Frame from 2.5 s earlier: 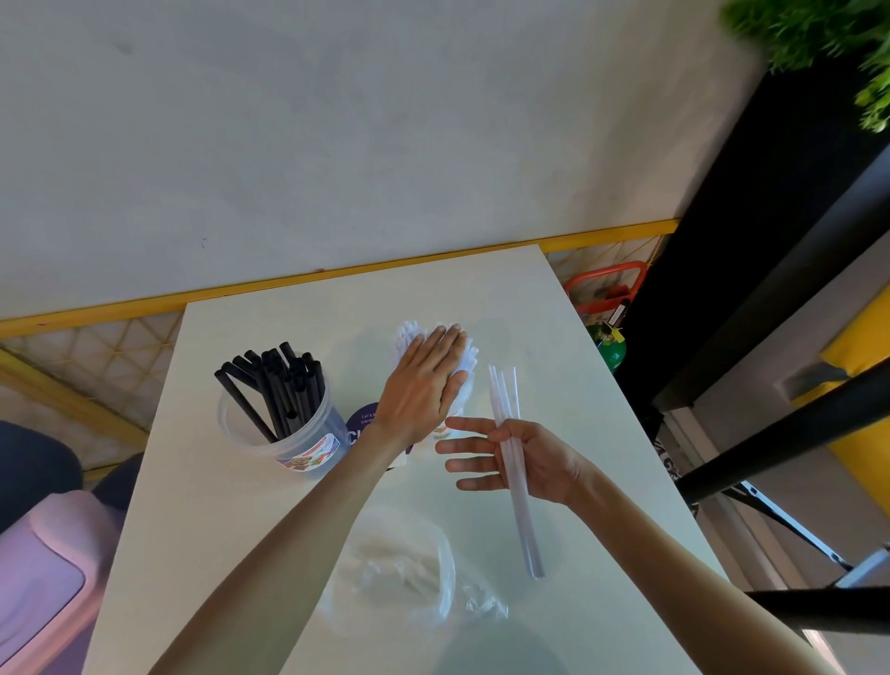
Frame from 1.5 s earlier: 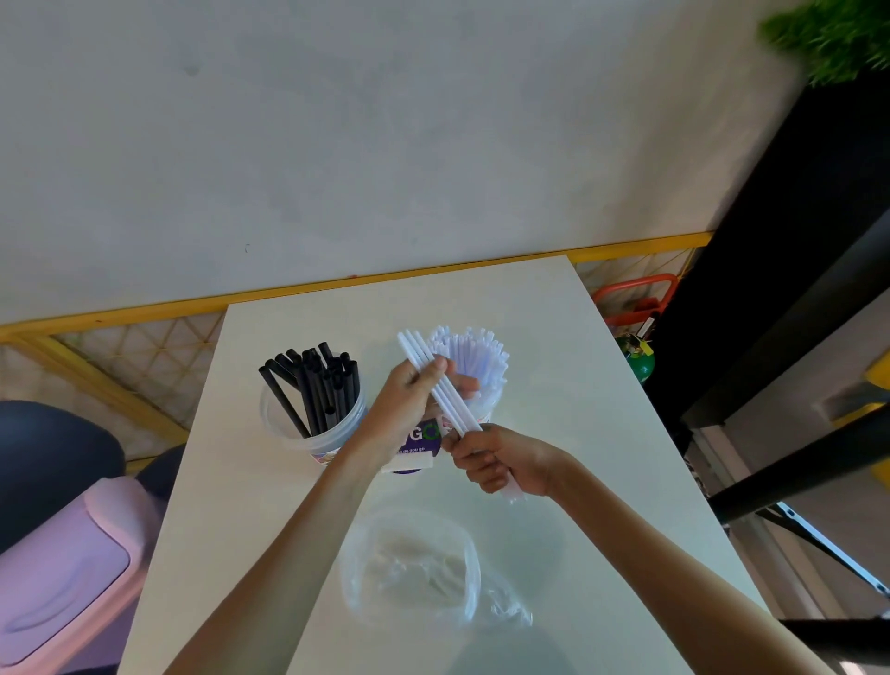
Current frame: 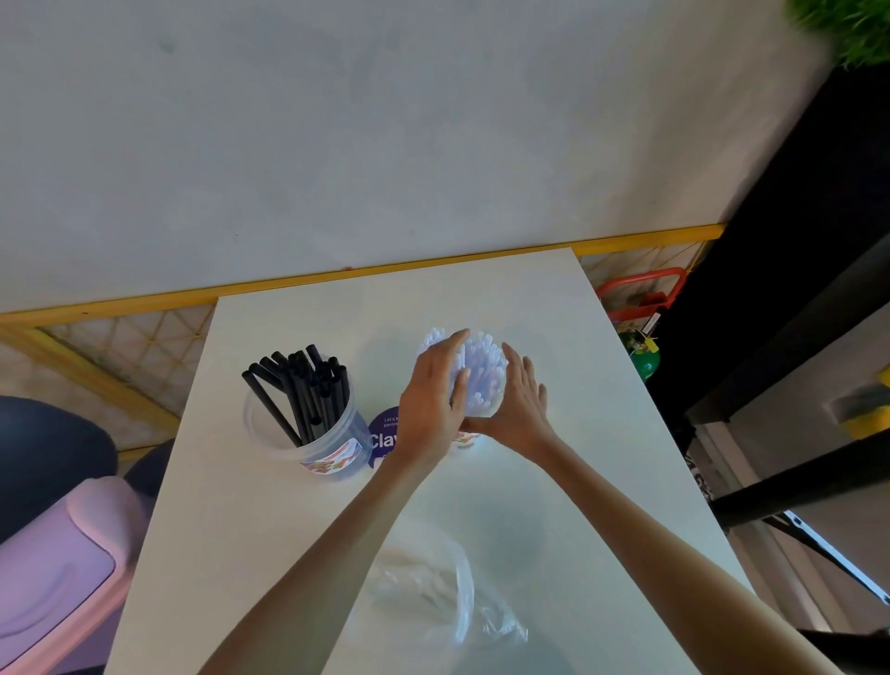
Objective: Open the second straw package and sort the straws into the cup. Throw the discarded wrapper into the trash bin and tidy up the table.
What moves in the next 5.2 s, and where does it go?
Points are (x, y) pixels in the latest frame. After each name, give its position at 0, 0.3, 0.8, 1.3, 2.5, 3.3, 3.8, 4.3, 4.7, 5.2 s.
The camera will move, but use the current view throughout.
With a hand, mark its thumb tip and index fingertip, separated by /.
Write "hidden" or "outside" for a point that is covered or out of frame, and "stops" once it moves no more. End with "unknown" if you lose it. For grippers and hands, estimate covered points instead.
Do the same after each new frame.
clear plastic wrapper: (424, 592) (424, 592) (424, 592) (424, 592) (424, 592) (424, 592) (424, 592) (407, 582) (405, 557) (417, 541)
left hand: (466, 359)/(461, 329) (472, 364)/(470, 347) (488, 360)/(448, 330) (495, 360)/(469, 351) (277, 359)/(262, 339) (302, 368)/(306, 343) (317, 491)/(331, 477) outside/(369, 542) (365, 573)/(345, 587) (406, 596)/(392, 503)
right hand: (442, 414)/(494, 343) (447, 407)/(493, 337) (441, 398)/(479, 334) (448, 390)/(472, 334) (285, 429)/(350, 345) (288, 422)/(329, 342) (382, 507)/(400, 466) (443, 611)/(435, 532) (450, 542)/(439, 534) (404, 506)/(399, 512)

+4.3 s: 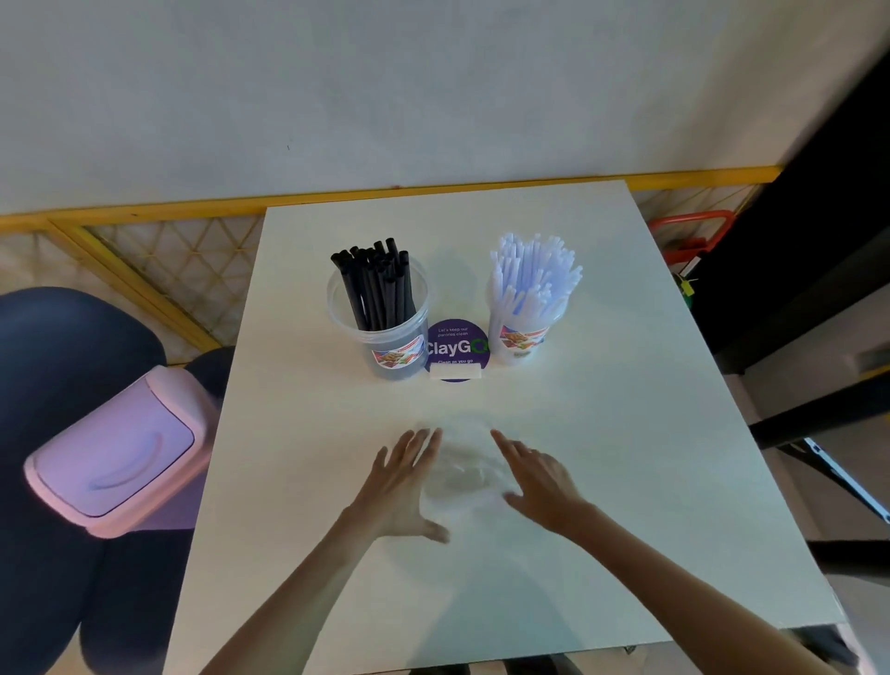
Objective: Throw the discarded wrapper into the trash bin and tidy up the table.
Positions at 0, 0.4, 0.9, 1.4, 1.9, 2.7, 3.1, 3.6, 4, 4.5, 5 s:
clear plastic wrapper: (464, 468) (466, 445) (489, 422) (445, 396) (454, 395) (233, 438) (169, 450) (180, 442) hidden hidden hidden
lilac trash bin swing lid: (113, 451) (113, 451) (113, 451) (113, 451) (113, 451) (113, 451) (120, 441) (114, 422) (115, 417) (108, 422) (108, 422)
left hand: (448, 536)/(434, 428) (433, 452)/(419, 459) (493, 455)/(474, 383) (435, 408)/(450, 389) (471, 432)/(456, 382) (198, 453)/(208, 425) (128, 468)/(139, 452) (141, 467)/(151, 454) (167, 446)/(183, 453) (186, 394)/(188, 377) (354, 389)/(367, 388)
right hand: (503, 488)/(495, 423) (515, 429)/(503, 423) (483, 388)/(478, 393) (440, 392)/(449, 359) (456, 394)/(439, 391) (210, 418)/(206, 419) (161, 432)/(168, 440) (169, 429)/(173, 430) (167, 411)/(169, 417) (214, 396)/(211, 400) (402, 372)/(395, 376)

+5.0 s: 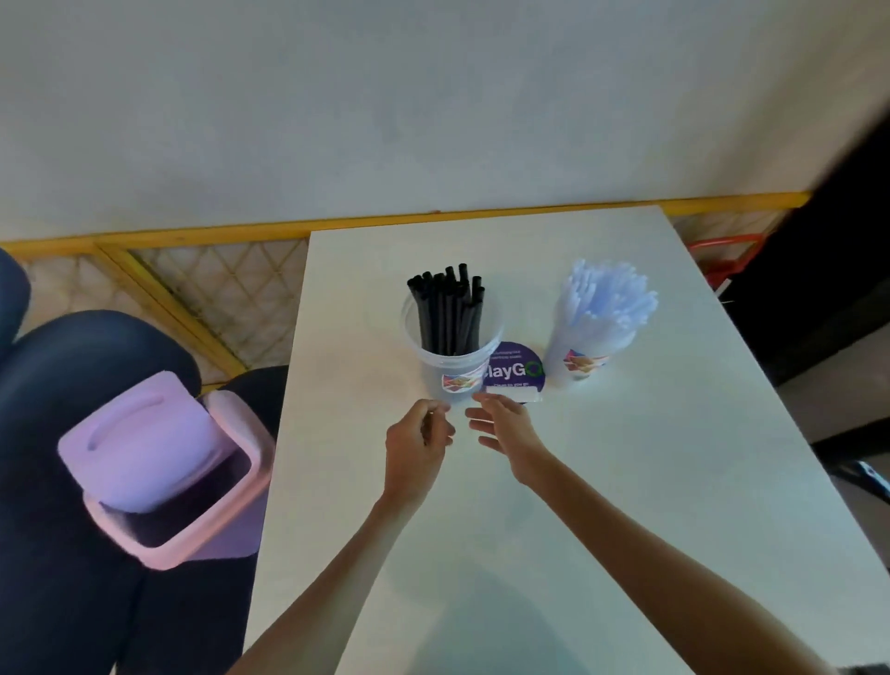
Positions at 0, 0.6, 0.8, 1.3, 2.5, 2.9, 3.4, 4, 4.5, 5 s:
cup of white straws: (599, 323) (599, 323) (599, 323) (580, 259) (562, 201) stops
clear tub of black straws: (452, 333) (452, 333) (452, 333) (452, 333) (452, 333) (452, 333) (452, 333) (458, 328) (477, 237) (481, 200)
left hand: (435, 413)/(448, 412) (555, 345)/(553, 346) (562, 326)/(564, 336) (557, 263)/(566, 250) (544, 206)/(529, 203) (575, 318)/(576, 303) (434, 384)/(433, 380) (412, 336)/(430, 327) (434, 233)/(444, 230) (445, 190)/(451, 191)
right hand: (481, 396)/(470, 399) (653, 341)/(643, 330) (652, 326)/(639, 313) (625, 254)/(615, 237) (603, 200)/(600, 200) (596, 286)/(575, 284) (522, 336)/(512, 328) (506, 323)/(500, 315) (514, 235)/(510, 224) (505, 192)/(506, 195)

